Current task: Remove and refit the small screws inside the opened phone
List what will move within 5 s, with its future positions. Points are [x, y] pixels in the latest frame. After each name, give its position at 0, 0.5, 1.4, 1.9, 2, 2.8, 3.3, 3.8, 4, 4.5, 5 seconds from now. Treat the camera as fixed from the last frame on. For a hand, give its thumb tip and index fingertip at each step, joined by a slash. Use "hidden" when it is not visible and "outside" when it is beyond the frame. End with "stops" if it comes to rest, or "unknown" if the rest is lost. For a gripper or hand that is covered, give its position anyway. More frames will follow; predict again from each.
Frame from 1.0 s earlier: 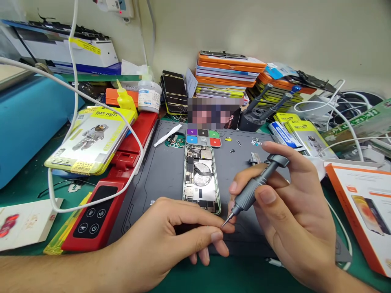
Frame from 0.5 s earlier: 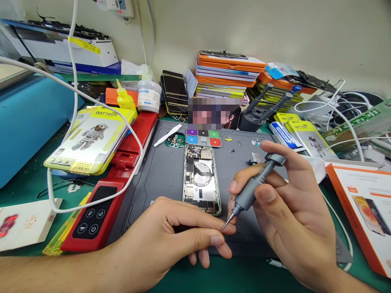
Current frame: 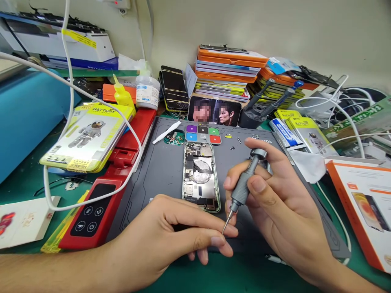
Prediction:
gray precision screwdriver: [244, 183] [244, 183] [241, 165] [220, 186] [218, 188] [216, 192] [210, 194] [210, 198] [211, 199] [211, 204] [213, 201]
left hand: [229, 237]/[242, 235] [229, 234]/[242, 236] [237, 271]/[247, 282] [236, 283]/[237, 291] [234, 280]/[231, 290] [235, 284]/[226, 282] [236, 285]/[227, 284] [237, 285]/outside [232, 255]/[235, 285] [228, 250]/[238, 279] [231, 252]/[235, 280]
right hand: [252, 169]/[249, 142] [251, 168]/[248, 140] [248, 156]/[248, 129] [213, 195]/[232, 155] [212, 199]/[228, 161] [212, 203]/[221, 169] [215, 207]/[212, 171] [228, 204]/[214, 171] [230, 206]/[213, 176] [233, 209]/[215, 182] [230, 211]/[210, 181]

